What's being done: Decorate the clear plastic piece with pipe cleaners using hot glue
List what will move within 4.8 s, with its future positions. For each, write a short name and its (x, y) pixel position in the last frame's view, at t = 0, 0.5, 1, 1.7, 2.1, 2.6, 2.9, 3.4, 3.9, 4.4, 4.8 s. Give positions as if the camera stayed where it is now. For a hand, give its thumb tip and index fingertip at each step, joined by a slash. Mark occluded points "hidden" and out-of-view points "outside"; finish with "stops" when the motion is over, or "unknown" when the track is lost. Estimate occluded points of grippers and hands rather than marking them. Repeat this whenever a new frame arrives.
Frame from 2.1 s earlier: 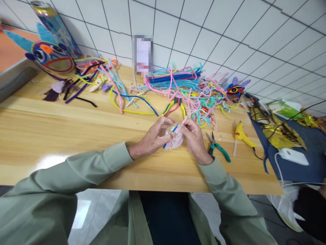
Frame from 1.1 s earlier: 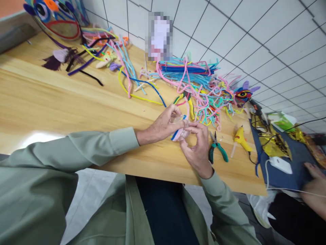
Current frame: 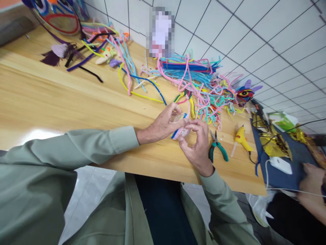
left hand: (188, 120)/(180, 116) (187, 119)/(179, 115) (187, 119)/(179, 115) (187, 121)/(179, 116) (187, 131)/(183, 123) (185, 134)/(188, 122) (184, 132)/(187, 121) (188, 130)/(183, 120) (186, 134)/(190, 120) (186, 132)/(187, 122) (186, 132)/(188, 123)
right hand: (181, 135)/(184, 128) (181, 134)/(184, 128) (182, 134)/(184, 128) (182, 135)/(184, 129) (192, 124)/(194, 119) (189, 121)/(190, 123) (189, 121)/(188, 124) (189, 121)/(189, 123) (191, 122)/(192, 123) (188, 124)/(189, 125) (188, 124)/(189, 125)

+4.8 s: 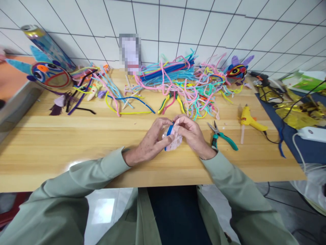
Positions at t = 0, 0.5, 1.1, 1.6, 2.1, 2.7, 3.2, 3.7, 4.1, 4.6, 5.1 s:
teal-handled needle-nose pliers: (218, 134) (218, 134) (218, 134) (218, 134) (218, 134) (218, 134) (216, 134) (228, 139) (227, 147) (214, 144) (218, 142)
left hand: (173, 136)/(174, 126) (173, 139)/(175, 124) (175, 135)/(172, 123) (175, 134)/(173, 123) (174, 134)/(171, 123) (174, 134)/(171, 124) (172, 134)/(169, 121) stops
right hand: (172, 127)/(176, 127) (173, 130)/(176, 128) (174, 128)/(176, 128) (174, 129)/(176, 128) (175, 127)/(175, 127) (178, 127)/(178, 125) (210, 145)/(223, 133) (230, 143)/(223, 137) (234, 151)/(213, 149) (217, 147)/(221, 140) (219, 150)/(223, 139)

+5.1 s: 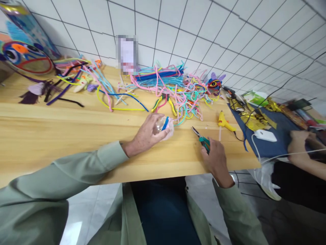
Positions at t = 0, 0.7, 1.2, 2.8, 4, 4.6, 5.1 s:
clear plastic dome wrapped with pink and blue pipe cleaners: (164, 127) (165, 126) (165, 125) (163, 124) (165, 120) stops
teal-handled needle-nose pliers: (202, 140) (188, 135) (186, 131) (193, 122) (175, 127) (174, 129) (174, 131)
left hand: (167, 129)/(166, 118) (167, 129)/(166, 118) (168, 129)/(166, 116) (168, 135)/(164, 112) (166, 127)/(165, 111) stops
right hand: (203, 146)/(206, 137) (187, 147)/(183, 143) (185, 139)/(182, 126) (184, 131)/(181, 130) (177, 133)/(173, 117) (177, 134)/(174, 119) (178, 133)/(176, 129)

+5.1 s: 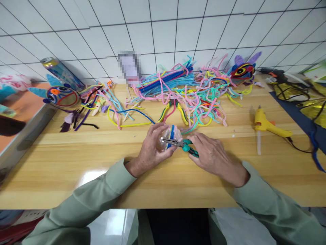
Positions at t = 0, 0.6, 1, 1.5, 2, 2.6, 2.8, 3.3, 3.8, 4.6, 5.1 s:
teal-handled needle-nose pliers: (185, 145) (197, 134) (240, 143) (236, 148) stops
yellow hot glue gun: (262, 122) (262, 122) (262, 122) (262, 122) (262, 122) (262, 122) (262, 122) (262, 122) (262, 122) (264, 113) (289, 98)
left hand: (174, 146)/(170, 127) (172, 144)/(168, 126) (168, 142)/(164, 126) (170, 145)/(166, 128) (170, 146)/(165, 126) (171, 148)/(166, 125) (171, 148)/(166, 125) (172, 146)/(169, 126) (173, 146)/(172, 130) (174, 146)/(173, 129) (170, 140)/(165, 124)
right hand: (190, 148)/(187, 143) (195, 141)/(191, 130) (238, 151)/(239, 142) (226, 151)/(229, 136) (176, 159)/(166, 143) (174, 162)/(168, 144) (173, 162)/(169, 142) (176, 154)/(173, 143) (175, 143)/(179, 144) (262, 118)/(268, 116) (267, 109)/(269, 110)

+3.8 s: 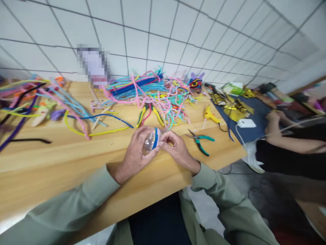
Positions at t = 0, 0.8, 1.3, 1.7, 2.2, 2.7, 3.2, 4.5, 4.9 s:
yellow hot glue gun: (209, 114) (210, 113) (220, 104) (181, 133) (178, 134) stops
left hand: (157, 145)/(156, 131) (157, 145)/(156, 131) (154, 140)/(148, 127) (152, 140)/(145, 125) (152, 140)/(145, 124) (152, 142)/(146, 126) stops
right hand: (159, 142)/(163, 143) (210, 116)/(212, 115) (212, 111)/(213, 111) (180, 141)/(175, 141) (177, 143)/(171, 144) (177, 144)/(171, 145) (176, 143)/(171, 145) (176, 143)/(173, 146) (177, 143)/(174, 146)

